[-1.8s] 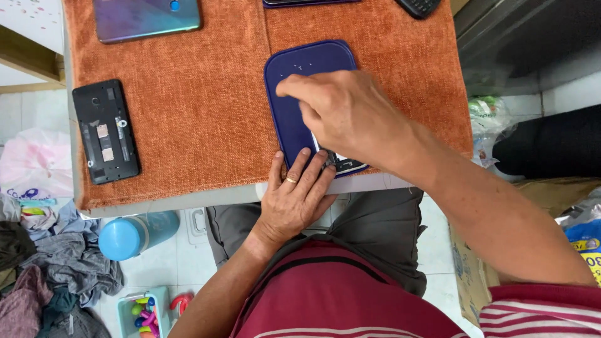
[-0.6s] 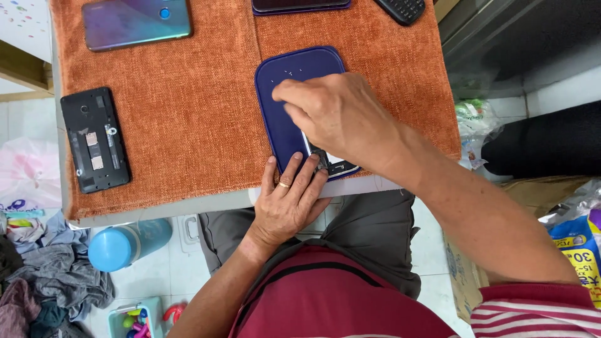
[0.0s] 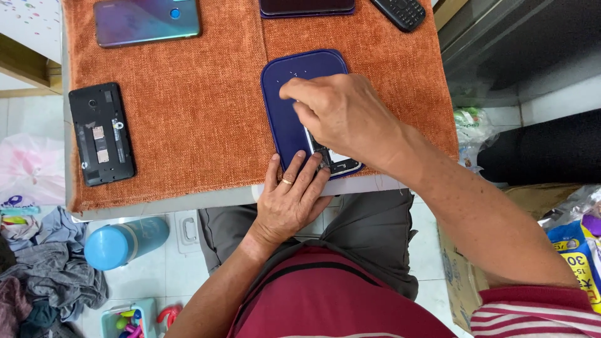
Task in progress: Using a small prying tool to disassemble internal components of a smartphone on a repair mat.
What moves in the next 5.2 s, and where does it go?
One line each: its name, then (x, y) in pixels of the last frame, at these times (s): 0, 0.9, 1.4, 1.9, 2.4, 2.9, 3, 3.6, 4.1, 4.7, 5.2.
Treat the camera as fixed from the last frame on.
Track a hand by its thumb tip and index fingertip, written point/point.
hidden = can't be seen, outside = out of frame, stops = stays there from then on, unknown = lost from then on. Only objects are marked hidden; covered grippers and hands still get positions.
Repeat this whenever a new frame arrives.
right hand: (301, 101)/(280, 96) (306, 102)/(281, 92) (300, 101)/(280, 94) (304, 104)/(275, 96) (301, 100)/(278, 93) (298, 104)/(278, 98) (299, 102)/(278, 98) (293, 100)/(273, 95) (301, 100)/(276, 84) (300, 101)/(278, 89) (304, 103)/(281, 88)

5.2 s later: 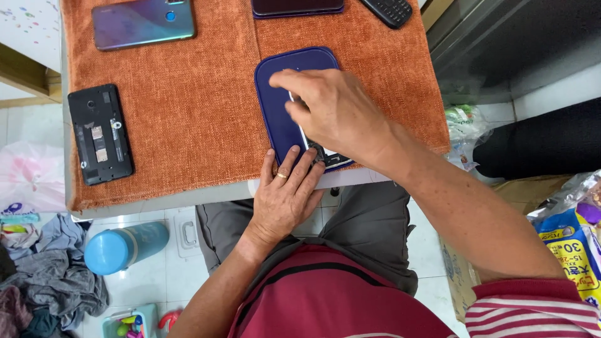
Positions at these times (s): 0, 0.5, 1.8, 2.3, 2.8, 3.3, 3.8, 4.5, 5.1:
left hand: (323, 186)/(322, 164) (323, 189)/(323, 164) (317, 182)/(314, 160) (316, 178)/(312, 159) (293, 153)/(287, 137) (289, 146)/(283, 131) (322, 177)/(321, 160) stops
right hand: (295, 96)/(272, 81) (307, 95)/(270, 75) (297, 98)/(269, 79) (302, 104)/(269, 76) (303, 88)/(278, 75) (299, 97)/(274, 77) (297, 99)/(268, 85) (300, 97)/(269, 80) (301, 94)/(272, 74)

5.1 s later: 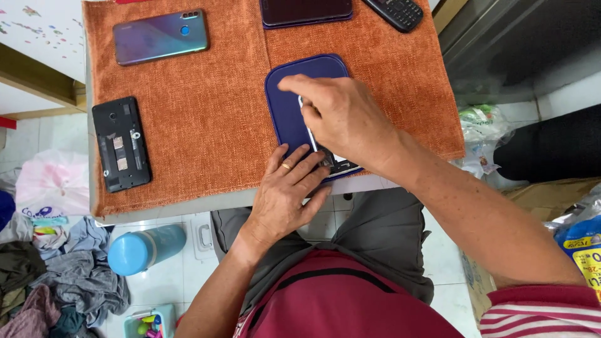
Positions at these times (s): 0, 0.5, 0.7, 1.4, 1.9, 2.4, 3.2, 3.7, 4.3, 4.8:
gold precision screwdriver: hidden hidden hidden (318, 106) (343, 93) (338, 92) (336, 101) (317, 99) (316, 109) (318, 109)
left hand: (329, 186)/(329, 170) (297, 158)/(294, 147) (293, 153)/(291, 142) (327, 185)/(327, 166) (333, 176)/(331, 160) (331, 179)/(329, 161) (329, 179)/(328, 162) (329, 183)/(328, 164) (328, 189)/(327, 167) (326, 189)/(326, 168)
right hand: (309, 102)/(280, 84) (316, 107)/(280, 82) (316, 106)/(279, 82) (306, 109)/(290, 76) (324, 96)/(325, 103) (327, 87)/(325, 104) (321, 100)/(323, 113) (303, 114)/(317, 121) (306, 117)/(301, 120) (297, 112)/(306, 127)

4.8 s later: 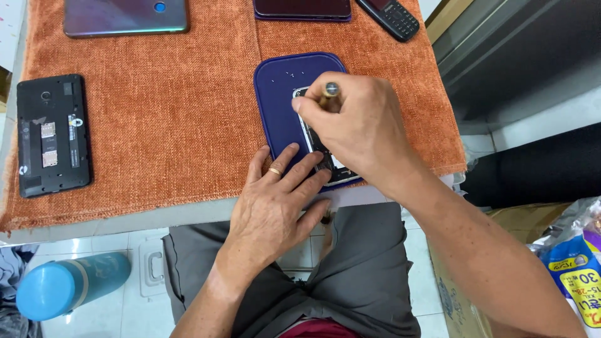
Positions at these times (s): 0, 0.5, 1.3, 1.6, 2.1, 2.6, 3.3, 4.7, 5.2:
gold precision screwdriver: (327, 98) (321, 96) (352, 112) (350, 113) (353, 115) (352, 115) (354, 117) (323, 92) (318, 92)
right hand: (300, 100)/(311, 118) (315, 106)/(308, 108) (338, 104)/(334, 115) (337, 106)/(333, 119) (340, 108)/(337, 119) (339, 108)/(337, 118) (341, 109)/(338, 119) (311, 101)/(317, 110) (315, 105)/(311, 118)

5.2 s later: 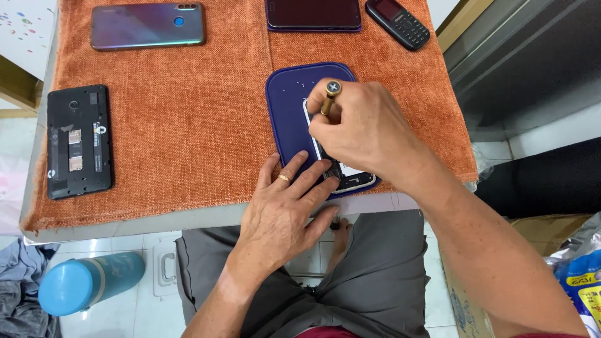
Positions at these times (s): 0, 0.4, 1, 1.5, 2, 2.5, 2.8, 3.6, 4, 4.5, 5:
gold precision screwdriver: (328, 103) (336, 95) (353, 127) (354, 132) (356, 132) (357, 134) (362, 132) stops
left hand: (335, 206)/(335, 182) (336, 206)/(335, 181) (336, 206)/(336, 179) (335, 205)/(336, 178) (335, 206)/(335, 179) (336, 207)/(334, 180) (289, 282)/(317, 277) (418, 258)/(414, 250) (338, 192)/(336, 174) stops
right hand: (324, 115)/(320, 128) (315, 109)/(321, 120) (338, 135)/(331, 125) (341, 136)/(335, 136) (343, 136)/(336, 136) (341, 134)/(335, 136) (344, 135)/(338, 139) (344, 127)/(341, 130) (342, 130)/(338, 132) (339, 128)/(337, 130) (342, 126)/(338, 126)

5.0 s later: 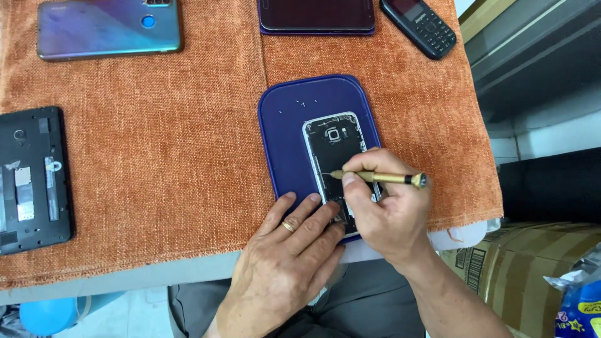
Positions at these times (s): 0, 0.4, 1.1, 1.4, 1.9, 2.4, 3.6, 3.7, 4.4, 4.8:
gold precision screwdriver: (377, 177) (379, 180) (376, 182) (376, 182) (365, 154) (338, 146) (327, 154) (339, 165) (344, 157) (354, 162)
right hand: (353, 172)/(346, 172) (352, 173)/(346, 175) (349, 175)/(344, 176) (351, 175)/(344, 174) (341, 162)/(337, 170) (322, 157)/(325, 165) (313, 164)/(307, 179) (312, 162)/(305, 177) (321, 159)/(313, 165) (335, 171)/(332, 155)

